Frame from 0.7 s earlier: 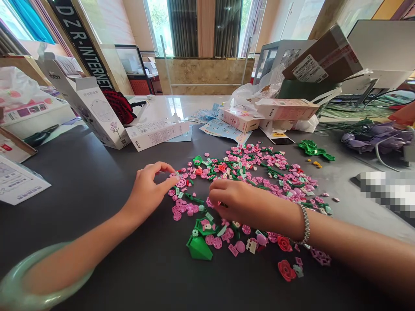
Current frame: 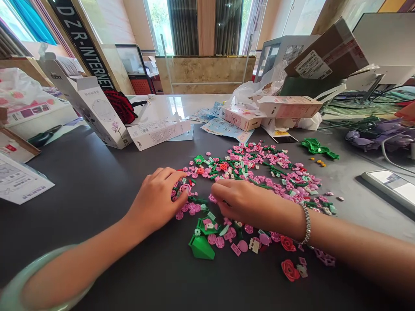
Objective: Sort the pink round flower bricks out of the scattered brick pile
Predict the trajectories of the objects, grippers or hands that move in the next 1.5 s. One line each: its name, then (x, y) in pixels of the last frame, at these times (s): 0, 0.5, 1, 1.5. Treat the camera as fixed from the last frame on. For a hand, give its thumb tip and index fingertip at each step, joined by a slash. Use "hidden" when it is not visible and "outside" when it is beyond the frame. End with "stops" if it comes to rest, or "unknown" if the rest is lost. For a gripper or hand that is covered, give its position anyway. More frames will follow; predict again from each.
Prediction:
small bunch of pink round flower bricks: (184, 189) (190, 194) (191, 199) (190, 201)
left hand: (187, 189)/(187, 178) (194, 194)/(189, 189) (193, 200)/(194, 196) (195, 199)/(189, 204)

